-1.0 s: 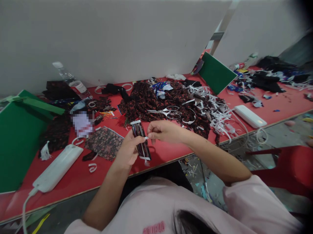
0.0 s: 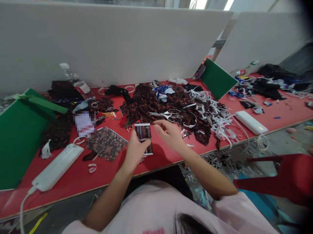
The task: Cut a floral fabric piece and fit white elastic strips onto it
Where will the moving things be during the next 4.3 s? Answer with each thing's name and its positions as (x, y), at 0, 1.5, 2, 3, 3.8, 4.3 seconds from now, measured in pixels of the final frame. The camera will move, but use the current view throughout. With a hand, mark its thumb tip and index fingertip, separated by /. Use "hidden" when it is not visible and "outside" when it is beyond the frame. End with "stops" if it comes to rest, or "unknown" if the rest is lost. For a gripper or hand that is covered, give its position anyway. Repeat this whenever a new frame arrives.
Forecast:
dark floral fabric piece with white strips: (144, 138) (134, 138) (134, 148) (136, 146) (137, 140) (137, 135)
left hand: (150, 139)/(144, 131) (141, 137)/(141, 132) (134, 135)/(131, 132) (139, 137)/(139, 131) (139, 126)/(139, 123) (138, 123)/(138, 123)
right hand: (156, 127)/(153, 126) (142, 131)/(143, 136) (138, 130)/(137, 132) (142, 128)/(144, 133) (143, 120)/(143, 124) (142, 117)/(139, 117)

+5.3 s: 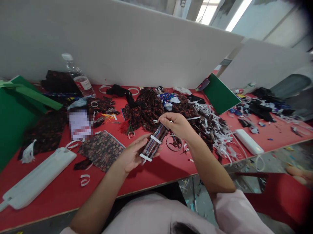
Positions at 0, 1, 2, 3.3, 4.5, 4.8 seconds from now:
dark floral fabric piece with white strips: (154, 142) (147, 138) (149, 139) stops
right hand: (160, 119)/(159, 125) (153, 135)/(151, 138) (154, 135)/(153, 138) (155, 135)/(153, 139) (155, 137)/(154, 139) (156, 138)/(155, 140)

